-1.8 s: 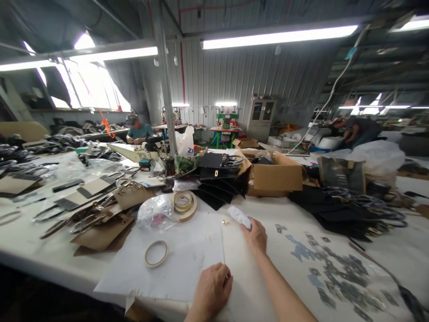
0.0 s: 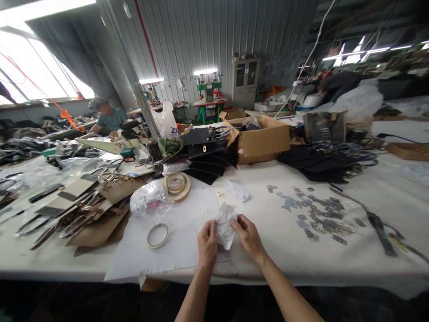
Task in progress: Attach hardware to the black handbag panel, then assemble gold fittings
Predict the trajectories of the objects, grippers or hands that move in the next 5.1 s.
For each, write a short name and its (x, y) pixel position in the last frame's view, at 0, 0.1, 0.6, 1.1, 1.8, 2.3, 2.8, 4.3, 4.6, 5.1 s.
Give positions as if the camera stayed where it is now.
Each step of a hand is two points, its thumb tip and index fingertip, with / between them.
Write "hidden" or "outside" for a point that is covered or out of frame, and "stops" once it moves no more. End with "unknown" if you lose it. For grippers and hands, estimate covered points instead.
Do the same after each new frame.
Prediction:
white plastic fittings packet: (225, 224) (223, 224) (223, 227) (221, 217) (209, 214) (209, 217) (215, 194) (205, 182) (208, 240) (208, 252)
bunch of small gold fittings: hidden hidden hidden hidden hidden (222, 209) (225, 196) hidden (216, 200) (217, 199)
left hand: (216, 222)/(219, 223) (213, 221)/(217, 226) (215, 222)/(219, 225) (199, 218)/(202, 217) (194, 221)/(194, 218) (192, 223)/(194, 220) (186, 184)/(188, 185) (166, 170)/(170, 170) (183, 212)/(184, 220) (193, 218)/(194, 225)
right hand: (232, 221)/(233, 225) (228, 223)/(230, 222) (224, 231)/(226, 212) (242, 213)/(240, 203) (224, 201)/(223, 199) (224, 208)/(225, 202) (234, 204)/(235, 198) (230, 205)/(231, 199) (228, 203)/(230, 195) (221, 190)/(224, 189)

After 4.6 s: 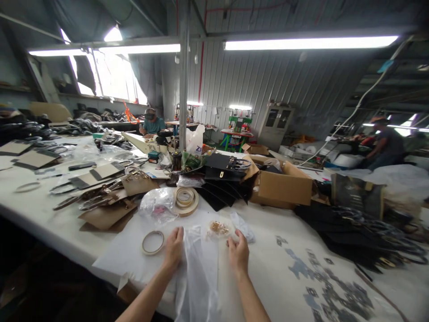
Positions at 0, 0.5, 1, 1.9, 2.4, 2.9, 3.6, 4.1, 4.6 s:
white plastic fittings packet: (199, 268) (164, 280) (151, 290) (153, 292) (136, 271) (192, 254) (206, 242) stops
white plastic fittings packet: (243, 226) (243, 226) (243, 226) (243, 226) (243, 226) (243, 226) (242, 220) (243, 240) (245, 270)
left hand: (186, 227)/(184, 235) (193, 237)/(192, 245) (190, 237)/(192, 245) (187, 234)/(189, 241) (180, 230)/(182, 238) (190, 245)/(183, 226) (176, 237)/(173, 228) unknown
right hand: (231, 236)/(235, 229) (228, 220)/(230, 220) (226, 205)/(227, 205) (234, 211)/(238, 208) (195, 297)/(195, 290) (186, 307)/(192, 285) (246, 229)/(247, 223) unknown

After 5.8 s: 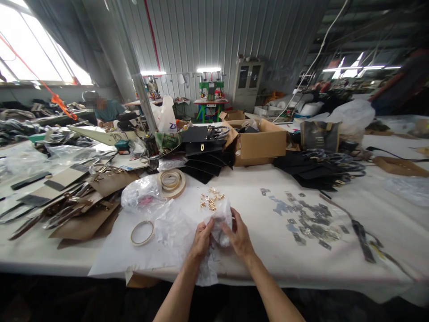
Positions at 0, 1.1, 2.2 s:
white plastic fittings packet: (221, 224) (225, 227) (226, 213)
left hand: (213, 219)/(219, 222) (219, 225)/(213, 215) (212, 203)/(208, 193)
right hand: (224, 223)/(229, 208) (240, 216)/(238, 211) (251, 215)/(243, 216)

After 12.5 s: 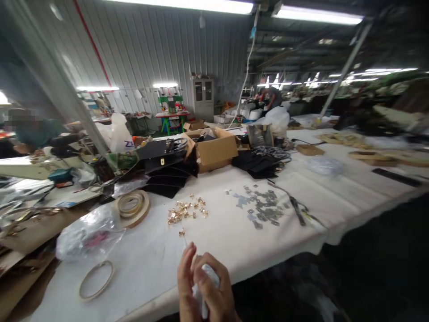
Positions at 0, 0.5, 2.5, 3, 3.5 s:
white plastic fittings packet: (206, 284) (239, 284) hidden hidden hidden
white plastic fittings packet: (206, 284) (239, 284) hidden hidden hidden
left hand: (178, 290)/(187, 253) (224, 264)/(225, 247) (216, 267)/(220, 258) (181, 232)/(169, 216) (188, 217)/(182, 208)

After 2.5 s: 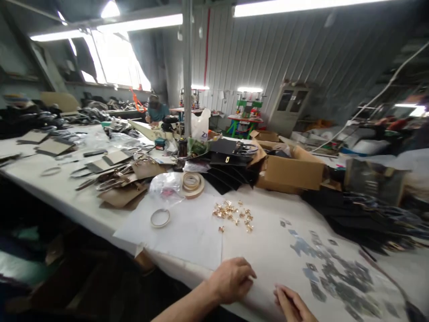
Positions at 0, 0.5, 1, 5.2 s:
bunch of small gold fittings: (233, 215) (233, 215) (233, 215) (233, 205)
left hand: (250, 283)/(257, 278) (225, 226)/(220, 206) (235, 218)/(232, 206) (256, 228)/(260, 221)

